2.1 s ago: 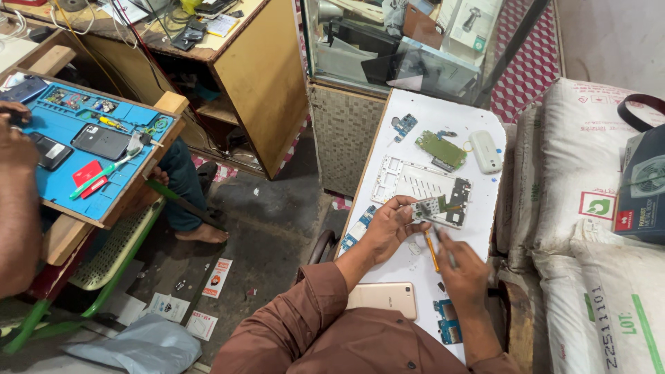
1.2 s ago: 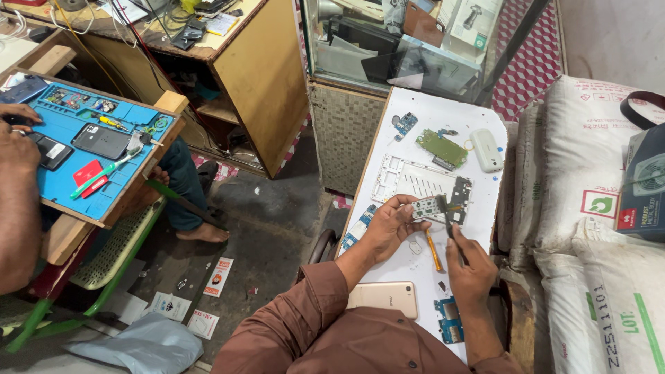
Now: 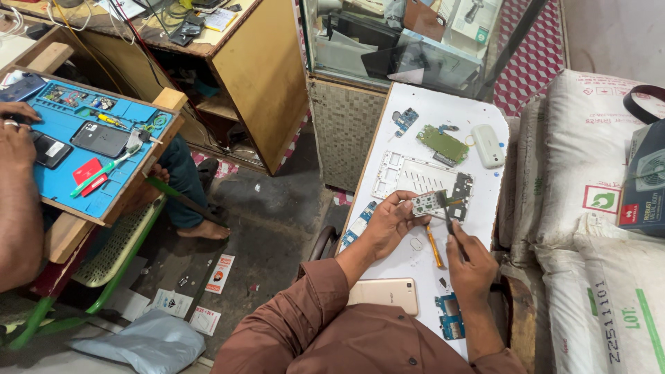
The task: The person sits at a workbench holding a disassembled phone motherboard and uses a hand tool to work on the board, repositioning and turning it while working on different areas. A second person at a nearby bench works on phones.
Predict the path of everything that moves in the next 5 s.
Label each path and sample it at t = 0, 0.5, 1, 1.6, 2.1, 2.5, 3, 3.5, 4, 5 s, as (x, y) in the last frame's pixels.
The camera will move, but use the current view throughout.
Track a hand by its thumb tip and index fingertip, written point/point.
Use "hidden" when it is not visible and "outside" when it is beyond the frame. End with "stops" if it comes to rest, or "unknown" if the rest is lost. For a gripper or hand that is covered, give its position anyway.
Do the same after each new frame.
black cleaning brush: (451, 226) (437, 232) (455, 226) (447, 228) (456, 226) (440, 232) (452, 231) (451, 231) (434, 241) (446, 240)
left hand: (410, 199)/(417, 197) (410, 201)/(416, 199) (409, 202)/(413, 199) (409, 199)/(415, 197) (408, 199)/(414, 198) (410, 200)/(415, 199) (403, 204)/(410, 202) (397, 202)/(405, 201) (400, 204)/(406, 202) (404, 209)/(411, 206)
right hand: (450, 237)/(454, 220) (439, 243)/(441, 226) (453, 239)/(458, 221) (446, 240)/(450, 224) (452, 237)/(458, 221) (442, 244)/(446, 227) (450, 245)/(457, 228) (449, 245)/(456, 229) (436, 249)/(439, 232) (446, 249)/(452, 235)

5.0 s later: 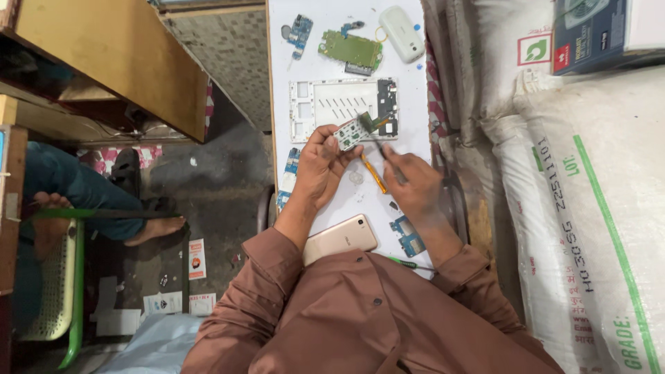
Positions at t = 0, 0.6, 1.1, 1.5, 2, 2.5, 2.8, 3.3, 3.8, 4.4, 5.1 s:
black cleaning brush: (383, 153) (370, 162) (385, 149) (368, 160) (379, 150) (396, 137) (379, 151) (377, 153) (372, 158) (375, 144) (374, 145)
right hand: (386, 161)/(387, 145) (377, 171)/(374, 156) (387, 161)/(388, 146) (377, 173)/(373, 157) (383, 163)/(383, 146) (397, 158)/(401, 139) (384, 164)/(385, 145) (382, 166)/(382, 146) (378, 172)/(377, 153) (378, 159)/(377, 141) (379, 157)/(377, 142)

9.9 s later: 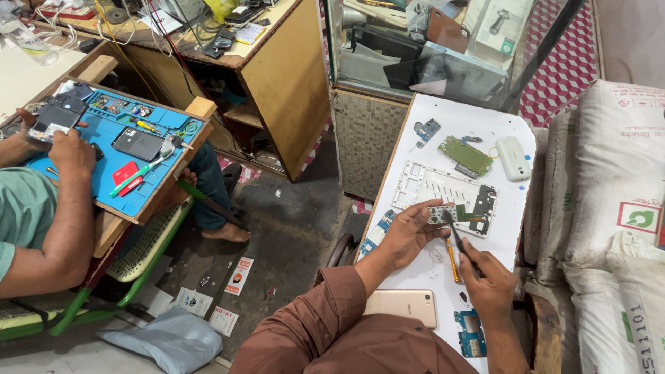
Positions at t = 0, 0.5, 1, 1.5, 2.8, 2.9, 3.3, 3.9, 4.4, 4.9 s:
left hand: (426, 208)/(442, 202) (426, 207)/(441, 200) (427, 207)/(440, 200) (428, 208)/(442, 202) (435, 213)/(450, 204) (437, 216)/(451, 206) (437, 214)/(450, 205) (434, 213)/(449, 204) stops

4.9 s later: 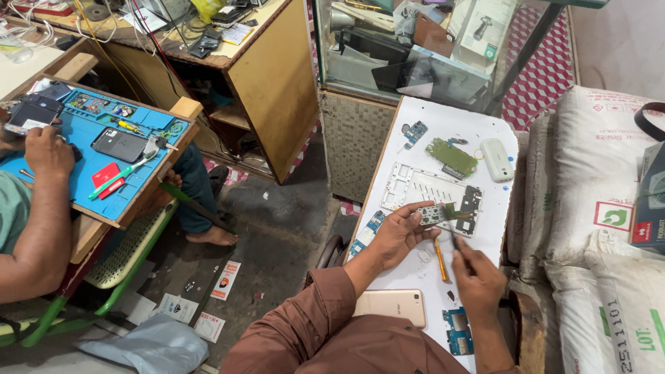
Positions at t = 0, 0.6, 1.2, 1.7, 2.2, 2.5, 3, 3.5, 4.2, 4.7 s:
black cleaning brush: (456, 241) (445, 244) (452, 242) (443, 245) (450, 244) (450, 243) (457, 238) (446, 242) stops

